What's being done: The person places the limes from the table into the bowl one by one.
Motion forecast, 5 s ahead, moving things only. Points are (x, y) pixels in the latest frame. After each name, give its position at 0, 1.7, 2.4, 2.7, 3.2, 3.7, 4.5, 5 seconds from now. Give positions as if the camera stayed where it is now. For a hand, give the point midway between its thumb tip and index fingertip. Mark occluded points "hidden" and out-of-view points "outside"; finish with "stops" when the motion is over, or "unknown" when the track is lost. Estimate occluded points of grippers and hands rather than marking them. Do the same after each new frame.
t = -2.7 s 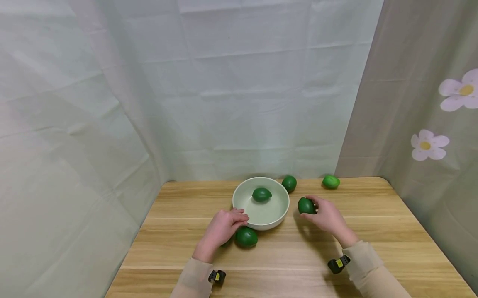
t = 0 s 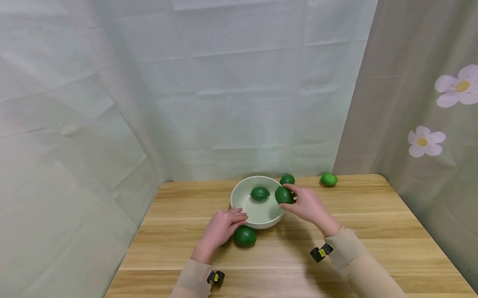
dark green lime: (284, 196) (271, 196) stops
right hand: (274, 195) (261, 197) (261, 198) (262, 201) stops

